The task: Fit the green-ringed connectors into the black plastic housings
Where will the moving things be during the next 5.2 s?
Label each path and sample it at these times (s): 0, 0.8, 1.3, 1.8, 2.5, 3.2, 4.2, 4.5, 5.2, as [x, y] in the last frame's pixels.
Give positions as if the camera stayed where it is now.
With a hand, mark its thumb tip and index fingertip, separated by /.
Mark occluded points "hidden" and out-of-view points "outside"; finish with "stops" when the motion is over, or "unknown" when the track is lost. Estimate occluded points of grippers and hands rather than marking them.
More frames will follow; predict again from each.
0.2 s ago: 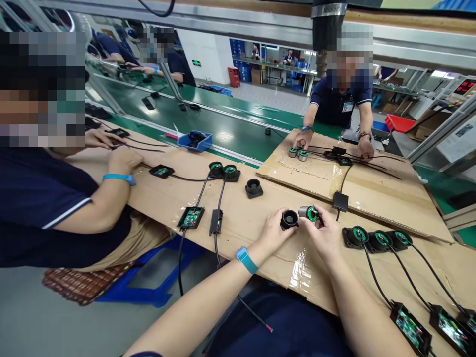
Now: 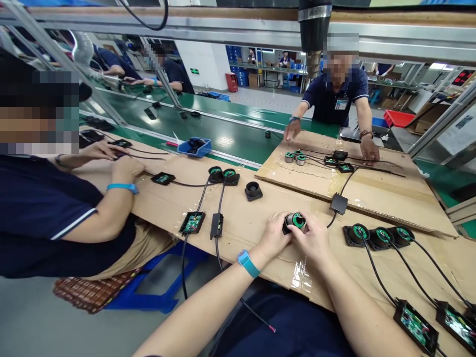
black plastic housing: [288, 223] [290, 225] [294, 221] [297, 217] [269, 202] [241, 187] stops
green-ringed connector with cable and box: [297, 220] [291, 221] [295, 217] [298, 214] [269, 199] [239, 184] stops
black plastic housing: [253, 190] [253, 190] [253, 190] [253, 190] [253, 190] [253, 190] [261, 192] [285, 207] [289, 222]
green-ringed connector with cable and box: hidden hidden hidden hidden hidden hidden [298, 157] [302, 189] [323, 211]
left hand: [292, 228]/[293, 215] [291, 228]/[292, 215] [305, 245]/[287, 205] [232, 240]/[232, 238] [257, 230]/[259, 217] [241, 190]/[246, 180] [264, 197]/[265, 190] [289, 213]/[286, 198] [299, 230]/[292, 216]

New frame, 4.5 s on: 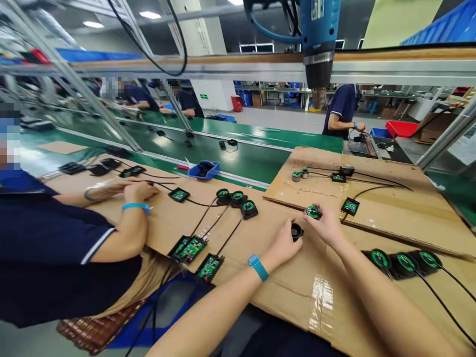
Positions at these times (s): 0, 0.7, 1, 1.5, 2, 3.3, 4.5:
black plastic housing: [296, 232] [302, 250] [335, 256] [338, 251] [338, 251] [304, 236] [311, 246]
green-ringed connector with cable and box: [313, 212] [338, 237] [345, 233] [348, 231] [350, 233] [344, 233] [320, 246]
left hand: [301, 238]/[296, 221] [313, 259]/[304, 243] [342, 274]/[329, 240] [301, 305]/[285, 267] [279, 272]/[254, 268] [307, 233]/[302, 229] [311, 250]/[314, 237]
right hand: [306, 215]/[311, 205] [330, 239]/[336, 228] [337, 233]/[345, 225] [341, 232]/[348, 224] [341, 232]/[349, 224] [336, 236]/[343, 225] [309, 247]/[320, 241]

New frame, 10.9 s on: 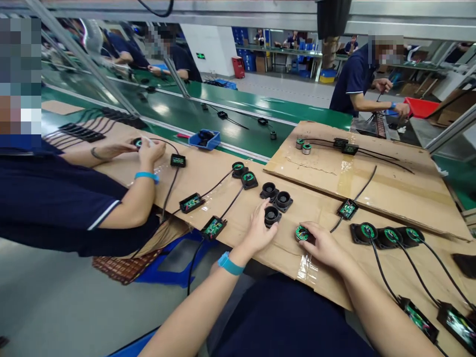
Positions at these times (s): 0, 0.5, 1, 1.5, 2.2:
black plastic housing: [272, 215] [277, 221] [273, 224] [276, 227] [302, 225]
green-ringed connector with cable and box: [302, 233] [303, 226] [281, 219] [279, 224] [306, 223]
left hand: [277, 222]/[270, 202] [281, 227]/[276, 211] [276, 226]/[277, 215] [278, 231]/[277, 217] [279, 230]/[271, 211]
right hand: [302, 241]/[298, 225] [300, 233]/[300, 219] [275, 224]/[280, 216] [272, 235]/[276, 220] [296, 230]/[300, 222]

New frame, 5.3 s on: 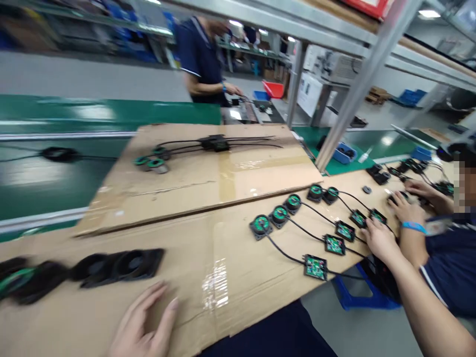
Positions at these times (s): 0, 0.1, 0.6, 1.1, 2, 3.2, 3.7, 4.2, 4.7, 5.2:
black plastic housing: [138, 264] [138, 264] [127, 269] [124, 273] [137, 295] [148, 289] [149, 287] [150, 284] [118, 311] hidden
green-ringed connector with cable and box: hidden hidden hidden [141, 155] [102, 312] [130, 296] [137, 288] [144, 279] [99, 318] hidden
left hand: [173, 303]/[164, 288] [158, 297]/[143, 286] [125, 280]/[125, 271] [141, 277]/[109, 269] [142, 302]/[124, 286] [165, 294]/[130, 270] [112, 333]/[63, 297] [179, 286]/[139, 258] [132, 308]/[120, 300] unknown
right hand: [364, 228]/[365, 221] [354, 223]/[355, 214] [193, 171]/[189, 164] [145, 167]/[164, 160] [121, 310]/[126, 283] [142, 301]/[131, 287] unknown

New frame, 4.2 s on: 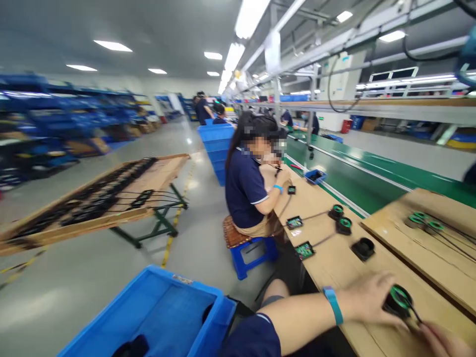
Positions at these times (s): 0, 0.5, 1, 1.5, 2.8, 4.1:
black plastic housing: [397, 302] [366, 286] [322, 224] [305, 193] [320, 201] [320, 201]
black plastic housing: [363, 249] [363, 249] [363, 249] [363, 249] [368, 266] [368, 277]
green-ringed connector with cable and box: [401, 297] [371, 284] [320, 221] [307, 189] [321, 198] [321, 198]
green-ringed connector with cable and box: hidden [432, 225] [432, 225] [432, 225] [404, 303] [379, 275]
left hand: [410, 333]/[399, 279] [368, 293]/[372, 283] [328, 230]/[323, 220] [313, 188]/[305, 183] [372, 277]/[369, 257] [364, 281]/[371, 266]
right hand: [409, 315]/[407, 323] [383, 307]/[379, 307] [357, 345]/[358, 291] [399, 268]/[400, 257] [393, 309]/[391, 302] [367, 278]/[371, 270]

